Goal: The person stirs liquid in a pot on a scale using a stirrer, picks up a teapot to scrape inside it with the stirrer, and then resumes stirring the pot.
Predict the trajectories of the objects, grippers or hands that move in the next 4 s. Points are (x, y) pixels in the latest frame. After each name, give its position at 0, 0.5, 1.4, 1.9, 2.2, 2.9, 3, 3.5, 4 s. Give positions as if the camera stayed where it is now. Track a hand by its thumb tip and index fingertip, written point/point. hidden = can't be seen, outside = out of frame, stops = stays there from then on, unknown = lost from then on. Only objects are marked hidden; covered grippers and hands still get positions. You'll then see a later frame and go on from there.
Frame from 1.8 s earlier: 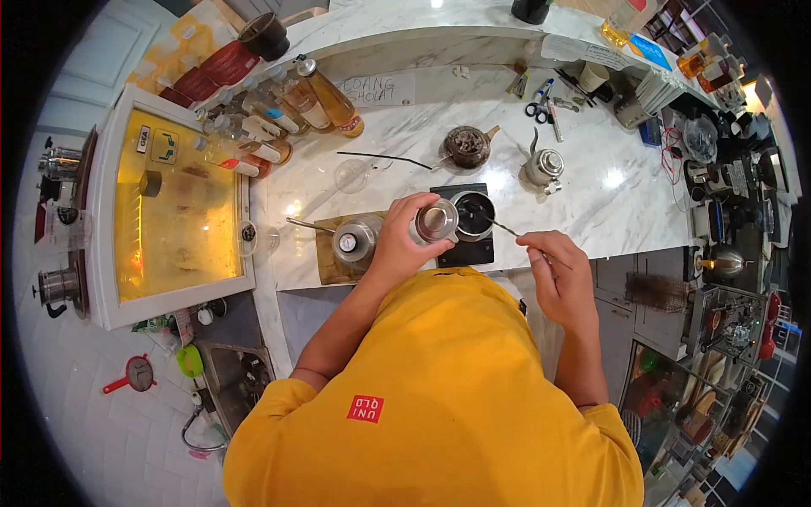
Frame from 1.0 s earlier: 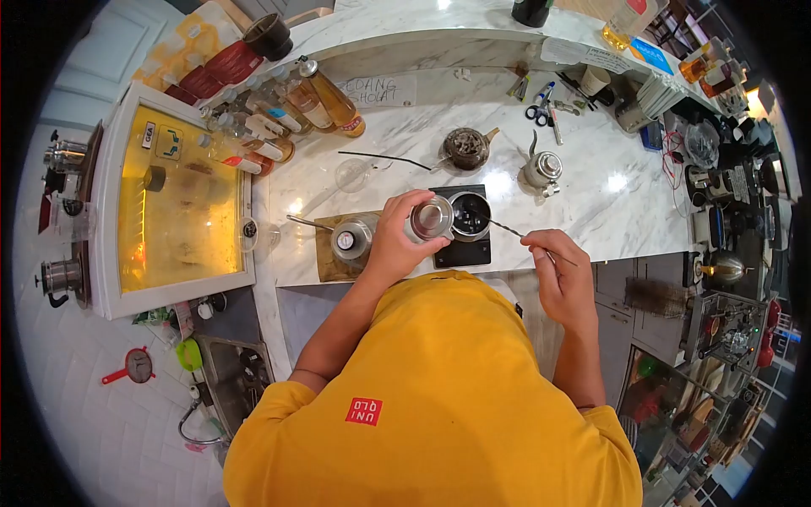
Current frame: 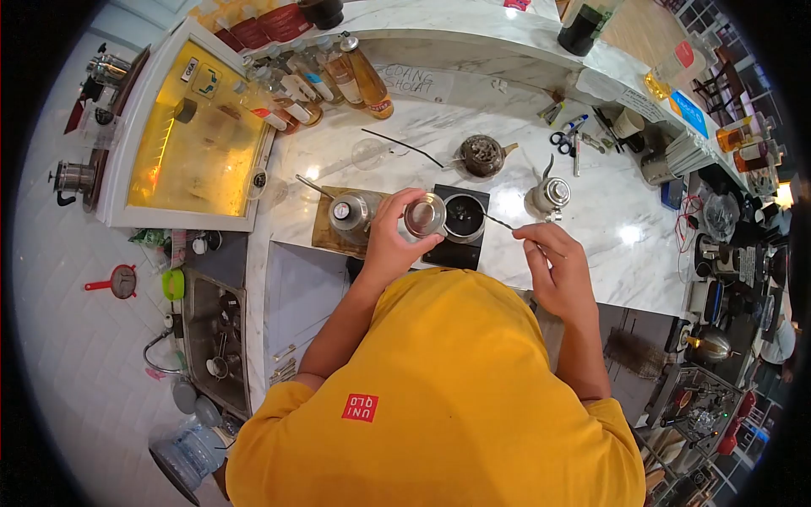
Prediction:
long twisted metal bar spoon: (507, 227) (511, 225) (506, 224) (506, 227) (530, 227) (569, 215) (567, 216) (564, 212) (565, 220)
small round steel cup: (423, 215) (437, 211) (432, 208) (438, 212) (443, 215) (456, 217) stops
left hand: (437, 238)/(424, 193) (450, 233)/(436, 188) (446, 230)/(432, 186) (450, 235)/(437, 191) (456, 237)/(441, 192) (468, 240)/(458, 192) stops
right hand: (529, 248)/(520, 240) (536, 236)/(525, 232) (528, 233)/(518, 229) (529, 240)/(520, 236) (559, 239)/(547, 236) (613, 228)/(591, 225) (611, 227)/(591, 224) stops

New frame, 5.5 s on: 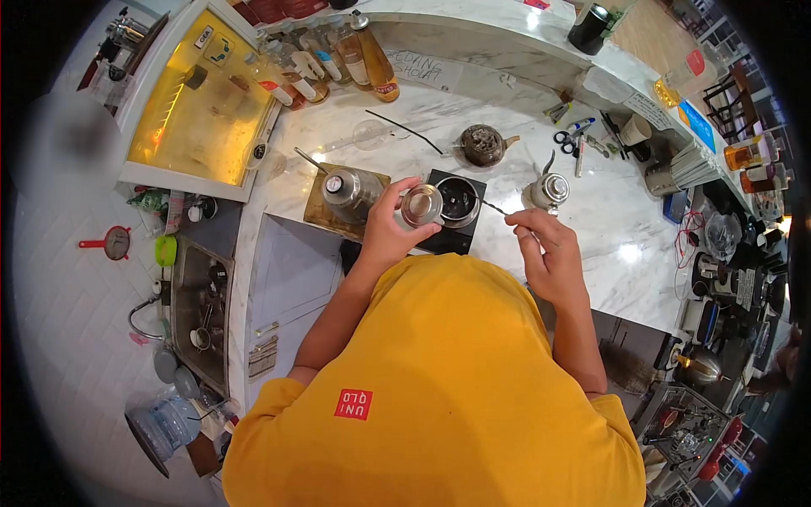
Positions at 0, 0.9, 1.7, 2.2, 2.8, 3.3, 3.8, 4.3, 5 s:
small round steel cup: (419, 207) (421, 149) stops
left hand: (436, 228)/(419, 181) (431, 162)/(419, 134) (425, 206)/(425, 198) (429, 205)/(426, 206) (429, 204)/(426, 210) (431, 204)/(427, 208) (431, 204)/(426, 213) (431, 202)/(424, 206) (433, 202)/(428, 212)

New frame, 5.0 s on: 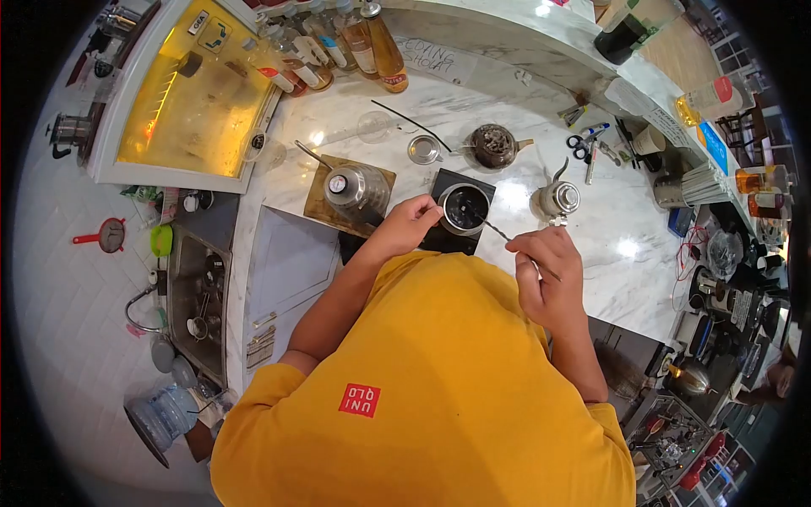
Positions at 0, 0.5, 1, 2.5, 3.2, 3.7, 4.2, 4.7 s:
long twisted metal bar spoon: (503, 236) (515, 232) (506, 234) (506, 234) (542, 241) (587, 187) (570, 170) (561, 161)
round glass teapot with coffee grounds: (492, 146) (492, 146) (492, 146) (492, 146) (492, 146) (492, 146) (492, 140) (482, 114)
left hand: (442, 210)/(436, 219) (441, 211)/(434, 220) (439, 211)/(434, 219) (440, 210)/(436, 219) (430, 194)/(428, 185) (463, 145)/(458, 136) (474, 140)/(469, 148) (437, 121)/(433, 133)
right hand: (530, 260)/(517, 252) (537, 255)/(527, 248) (531, 258)/(520, 249) (534, 258)/(520, 249) (573, 268)/(562, 259) (636, 216)/(622, 204) (603, 186)/(589, 179) (587, 202)/(577, 181)

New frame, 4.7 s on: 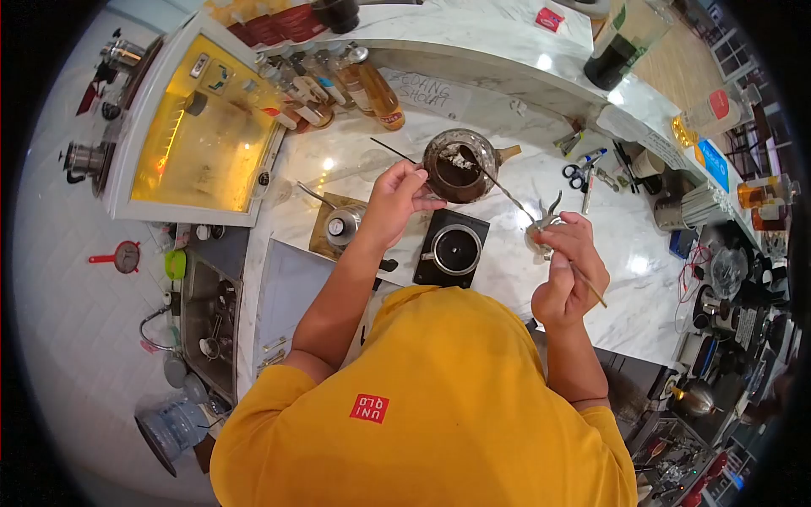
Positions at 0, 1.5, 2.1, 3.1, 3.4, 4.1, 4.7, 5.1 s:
long twisted metal bar spoon: (530, 217) (350, 324) (316, 285) (355, 240) (419, 227) (424, 253) (492, 324) (474, 316)
round glass teapot with coffee grounds: (460, 166) (321, 251) (311, 222) (321, 182) (343, 183) (363, 193) (394, 205) (396, 208)
left hand: (421, 171)/(417, 184) (312, 266)/(311, 279) (294, 235)/(300, 238) (309, 193)/(304, 207) (331, 192)/(324, 207) (343, 193)/(343, 209) (370, 197)/(370, 213) (370, 201)/(371, 215)
right hand: (555, 256)/(544, 237) (397, 380)/(374, 352) (350, 341)/(327, 316) (395, 281)/(378, 257) (469, 265)/(450, 249) (471, 314)/(457, 293) (518, 388)/(512, 369) (485, 350)/(479, 335)

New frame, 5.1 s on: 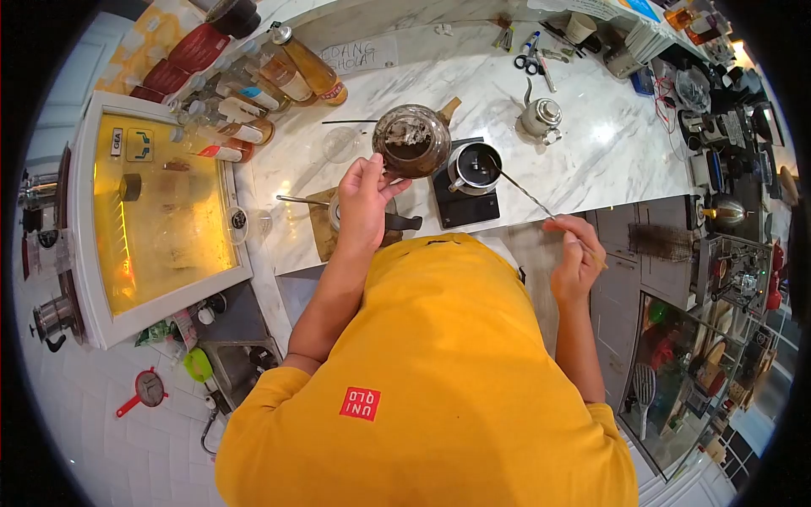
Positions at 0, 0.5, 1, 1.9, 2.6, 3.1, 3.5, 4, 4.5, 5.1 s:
long twisted metal bar spoon: (541, 208) (541, 211) (539, 231) (473, 207) (486, 184) (509, 173) (560, 197) (536, 195) (532, 201) (529, 195)
round glass teapot with coffee grounds: (412, 141) (414, 139) (444, 144) (426, 141) (419, 136) (411, 133) (414, 135) (419, 137) (417, 137) (425, 120)
left hand: (375, 156)/(383, 170) (376, 155)/(386, 164) (401, 156)/(404, 170) (374, 162)/(384, 175) (374, 157)/(378, 176) (374, 152)/(383, 160) (378, 151)/(388, 158) (382, 153)/(393, 158) (381, 153)/(389, 162) (394, 127)/(395, 146)
right hand: (570, 234)/(556, 223) (568, 246)/(554, 232) (587, 292)/(569, 273) (513, 254)/(494, 232) (548, 217)/(520, 196) (572, 199)/(549, 185) (617, 233)/(601, 220) (564, 220)/(549, 210) (557, 229)/(544, 218) (552, 225)/(538, 212)

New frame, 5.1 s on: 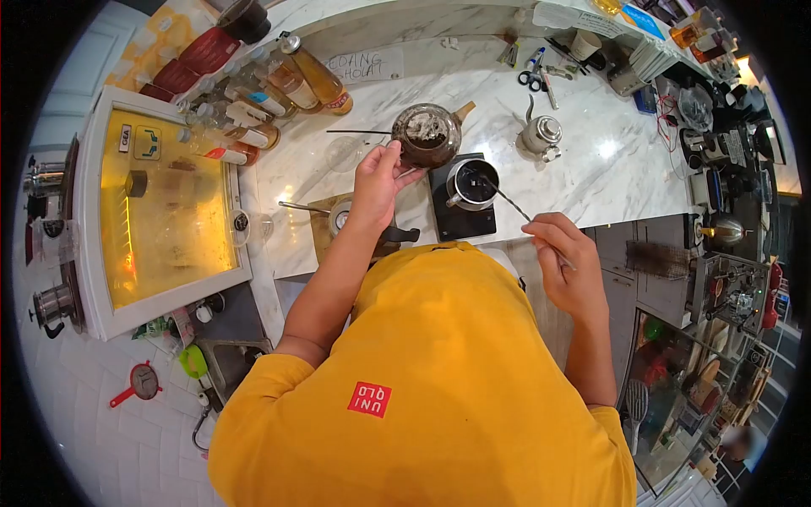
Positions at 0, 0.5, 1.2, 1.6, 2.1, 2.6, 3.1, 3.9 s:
long twisted metal bar spoon: (522, 214) (519, 214) (554, 221) (568, 221) (489, 201) (496, 201) (509, 187) (543, 217)
left hand: (396, 141)/(395, 161) (404, 145)/(404, 162) (409, 156)/(407, 174) (418, 156)/(415, 175) (400, 163)/(399, 179) (393, 162)/(393, 177) (390, 153)/(392, 171) (393, 146)/(395, 161)
right hand: (543, 244)/(530, 231) (544, 239)/(531, 230) (590, 257)/(572, 244) (619, 284)/(601, 251) (517, 237)/(498, 218) (531, 231)/(508, 214) (548, 211)/(524, 192) (577, 246)/(562, 233)

